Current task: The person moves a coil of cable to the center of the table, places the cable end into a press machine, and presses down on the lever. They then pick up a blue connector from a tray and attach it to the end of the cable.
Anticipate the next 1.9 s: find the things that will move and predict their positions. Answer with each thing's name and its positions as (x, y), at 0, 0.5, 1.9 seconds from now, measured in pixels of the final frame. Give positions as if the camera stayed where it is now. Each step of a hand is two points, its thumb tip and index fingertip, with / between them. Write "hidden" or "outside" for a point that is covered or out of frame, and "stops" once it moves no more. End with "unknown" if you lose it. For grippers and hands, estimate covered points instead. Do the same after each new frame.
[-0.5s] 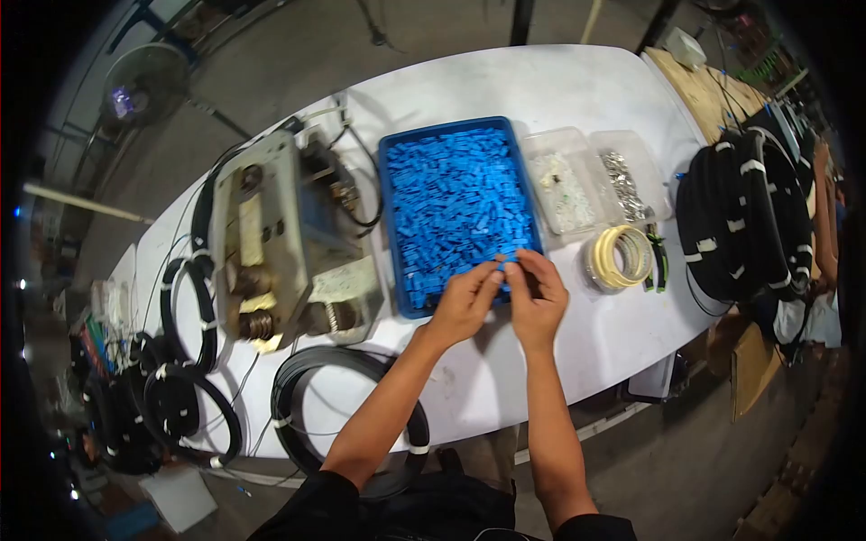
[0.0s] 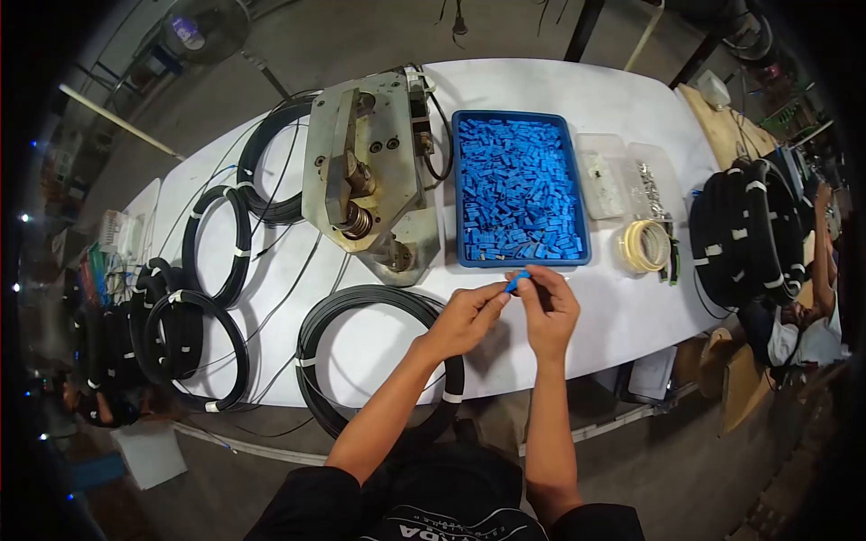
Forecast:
small blue connector: (517, 281) (494, 281) (392, 323)
left hand: (504, 300)/(513, 296) (486, 295)/(493, 295) (384, 336)/(387, 330)
right hand: (522, 283)/(527, 266) (495, 285)/(503, 275) (394, 326)/(396, 318)

